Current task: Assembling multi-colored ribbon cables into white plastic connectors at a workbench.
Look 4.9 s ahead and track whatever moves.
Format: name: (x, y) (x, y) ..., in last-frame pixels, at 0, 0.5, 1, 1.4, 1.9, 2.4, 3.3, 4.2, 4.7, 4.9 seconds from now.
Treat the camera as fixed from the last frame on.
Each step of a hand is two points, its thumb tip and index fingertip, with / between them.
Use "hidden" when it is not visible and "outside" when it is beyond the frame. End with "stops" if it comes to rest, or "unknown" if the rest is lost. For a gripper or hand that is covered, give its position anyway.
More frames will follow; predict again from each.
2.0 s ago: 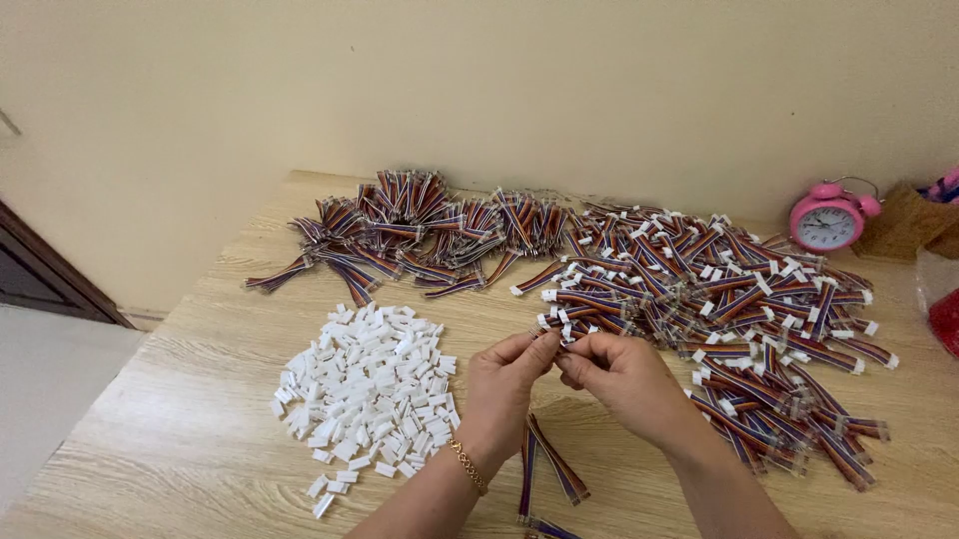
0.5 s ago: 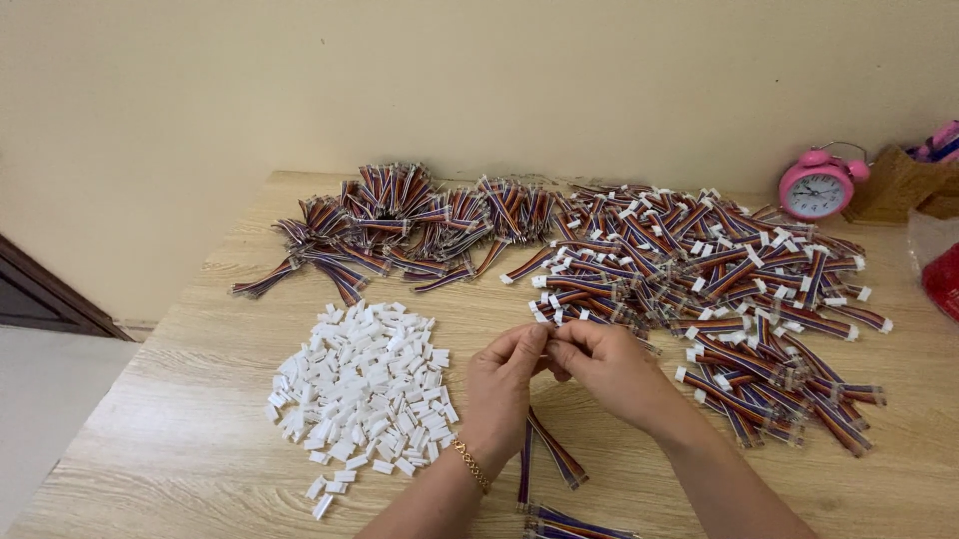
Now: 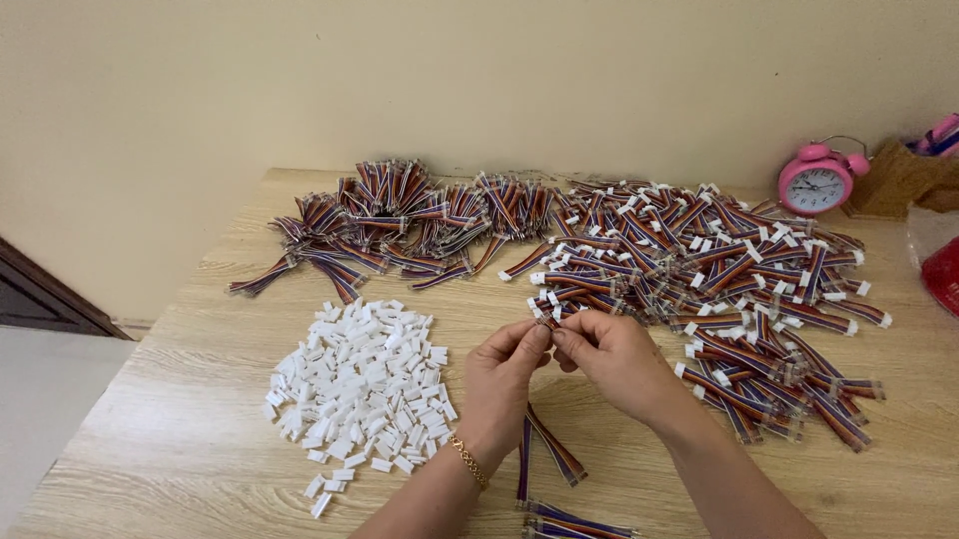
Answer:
multi-colored ribbon cable: (554, 331) (555, 329) (552, 333) (550, 334) (553, 332) (552, 334) (555, 336) (549, 324) (540, 309) (528, 321)
left hand: (547, 337)/(551, 328) (543, 337)/(547, 329) (542, 343)/(545, 335) (542, 338)/(548, 335) (537, 332)/(545, 333) (535, 327)/(547, 325) (544, 331)/(556, 342) (498, 303)/(507, 303) (546, 330)/(554, 313) (540, 323)/(552, 332)
right hand: (557, 337)/(553, 351) (561, 334)/(553, 345) (553, 342)/(550, 354) (555, 340)/(549, 353) (555, 342)/(551, 353) (551, 346)/(551, 362) (550, 346)/(551, 365) (585, 320)/(564, 326) (565, 335)/(555, 276) (565, 343)/(545, 278)

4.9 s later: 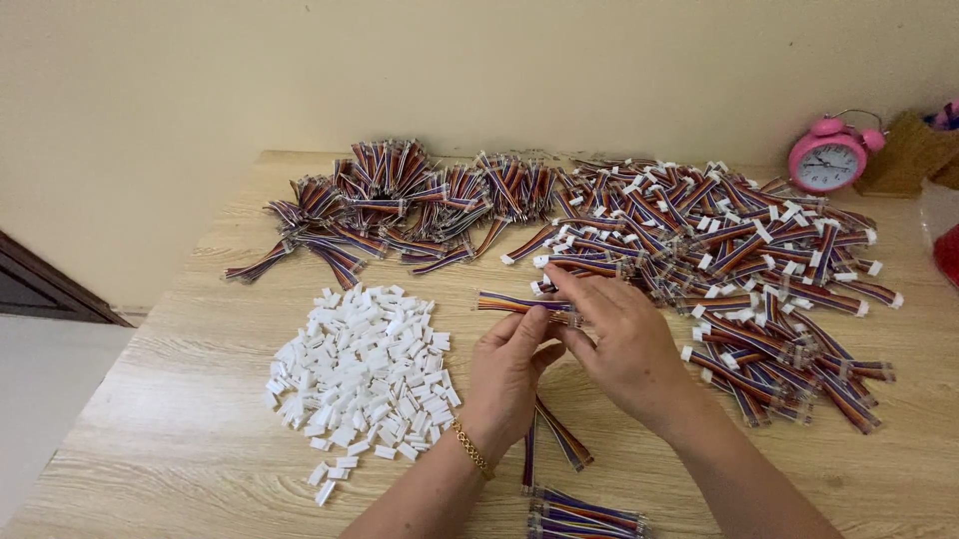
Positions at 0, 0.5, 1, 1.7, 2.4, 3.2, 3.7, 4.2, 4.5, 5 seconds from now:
multi-colored ribbon cable: (529, 305) (518, 309) (533, 302) (563, 322) (564, 320) (555, 325) (556, 326) (562, 321) (562, 320) (569, 317)
left hand: (542, 307)/(554, 315) (526, 301)/(530, 323) (494, 291)/(506, 286) (555, 315)/(558, 306) (555, 315)/(561, 308) (551, 321)/(556, 315) (545, 321)/(551, 317) (547, 312)/(561, 303) (522, 304)/(557, 310) (532, 302)/(511, 276)
right hand: (568, 328)/(546, 261) (560, 331)/(543, 268) (568, 324)/(557, 260) (567, 331)/(558, 340) (566, 329)/(556, 339) (560, 333)/(550, 340) (554, 336)/(546, 341) (562, 330)/(551, 338) (566, 329)/(557, 335) (572, 331)/(565, 331)

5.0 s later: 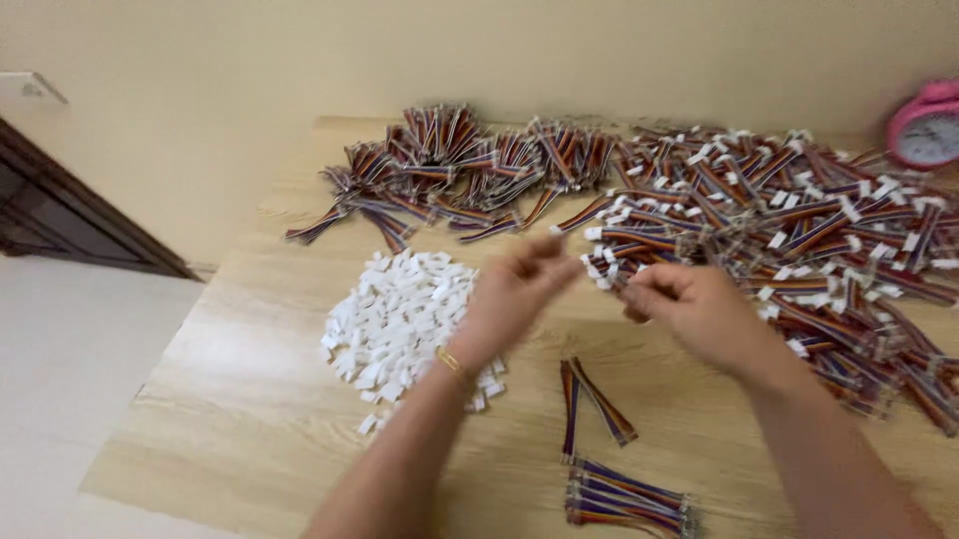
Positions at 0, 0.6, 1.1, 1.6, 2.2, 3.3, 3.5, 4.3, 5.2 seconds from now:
multi-colored ribbon cable: (629, 287) (649, 290) (641, 289) (635, 298) (632, 301) (635, 307) stops
white plastic connector: hidden hidden (578, 272) (587, 286) (602, 293) (610, 301) stops
left hand: (591, 269)/(570, 243) (494, 310)/(493, 301) (593, 290)/(589, 257) (602, 297)/(592, 277) (590, 292)/(606, 273) (596, 300)/(614, 282) (598, 303)/(613, 284) (606, 307)/(616, 281) (603, 306)/(615, 303)
right hand: (631, 302)/(624, 302) (654, 300)/(649, 313) (652, 302)/(644, 315) (641, 309)/(634, 323) (641, 312)/(635, 324) (648, 320)/(644, 332) (651, 318)/(647, 332) (652, 318)/(653, 338) (652, 324)/(658, 341)

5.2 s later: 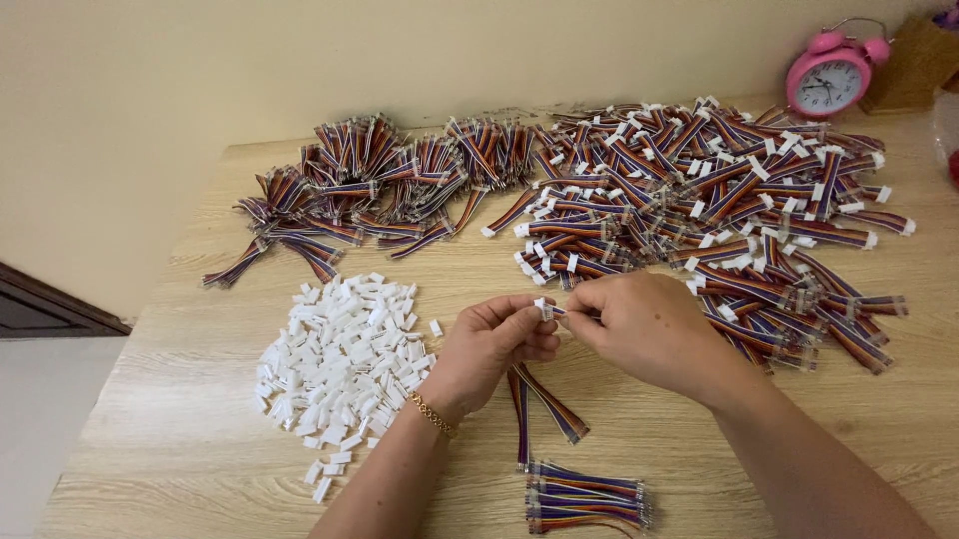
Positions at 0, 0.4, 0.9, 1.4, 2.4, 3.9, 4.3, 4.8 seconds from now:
left hand: (532, 311)/(545, 305) (532, 313)/(543, 306) (535, 315)/(549, 306) (540, 319)/(552, 309) (553, 326)/(564, 314) (555, 324)/(563, 318) (550, 321)/(561, 313) (545, 315)/(552, 303)
right hand: (579, 323)/(588, 338) (581, 315)/(582, 340) (576, 320)/(576, 335) (577, 324)/(584, 333) (587, 313)/(587, 330) (569, 319)/(594, 329) (580, 316)/(581, 314) (575, 306)/(573, 317)

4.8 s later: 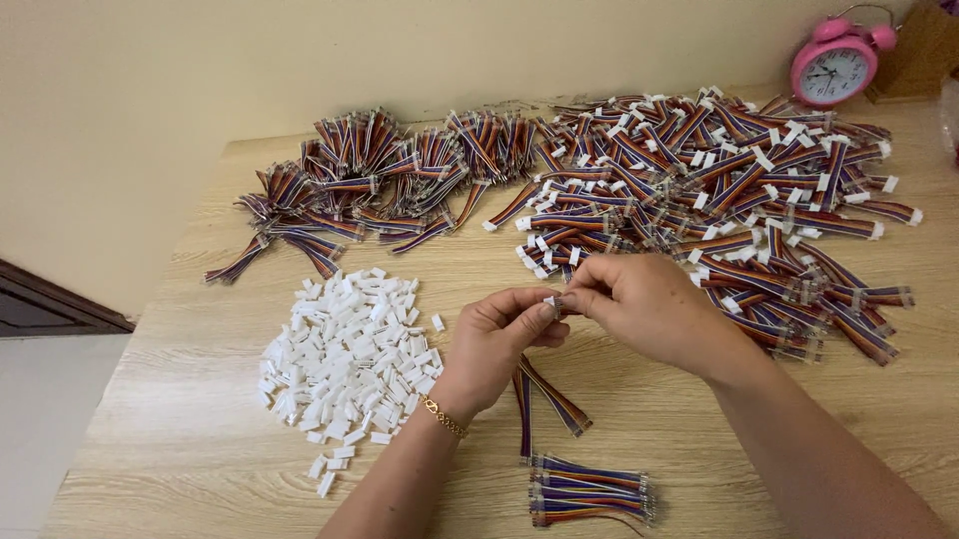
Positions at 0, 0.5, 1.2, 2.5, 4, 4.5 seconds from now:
multi-colored ribbon cable: (566, 304) (571, 304) (572, 306) (570, 310) (568, 313) (634, 290)
white plastic connector: (550, 302) (547, 301) (547, 301) (550, 305) (551, 306) (619, 258)
left hand: (545, 308)/(553, 296) (543, 306)/(551, 296) (539, 305)/(549, 295) (542, 310)/(551, 298) (548, 310)/(556, 302) (503, 284)/(514, 263)
right hand: (576, 299)/(573, 310) (574, 291)/(575, 306) (579, 292)/(577, 306) (577, 307)/(576, 317) (574, 313)/(592, 326) (583, 387)/(600, 363)

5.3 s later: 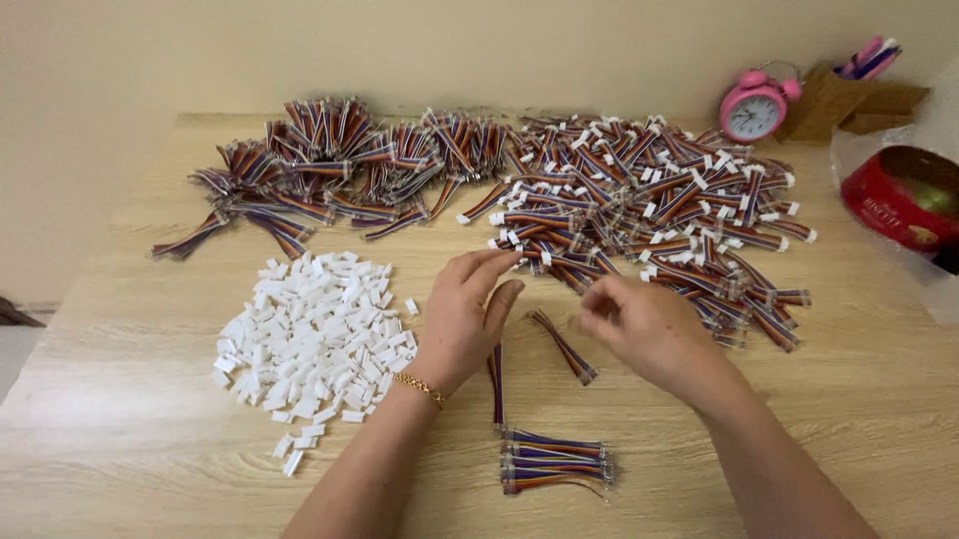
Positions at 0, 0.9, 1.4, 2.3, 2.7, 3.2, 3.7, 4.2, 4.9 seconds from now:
multi-colored ribbon cable: (563, 347) (502, 276) (492, 265) (536, 297) (549, 291) (563, 297) (566, 300) stops
left hand: (518, 284)/(520, 255) (544, 292)/(544, 285) (523, 280)/(537, 285) (512, 273)/(515, 275) (538, 285)/(544, 278) (535, 291)/(539, 283) stops
right hand: (582, 332)/(590, 313) (548, 303)/(551, 278) (542, 310)/(542, 283) (554, 289)/(541, 269) (532, 307)/(523, 303) (553, 307)/(545, 307) (553, 314)/(544, 314) (547, 308)/(537, 312) (555, 299)/(546, 301)

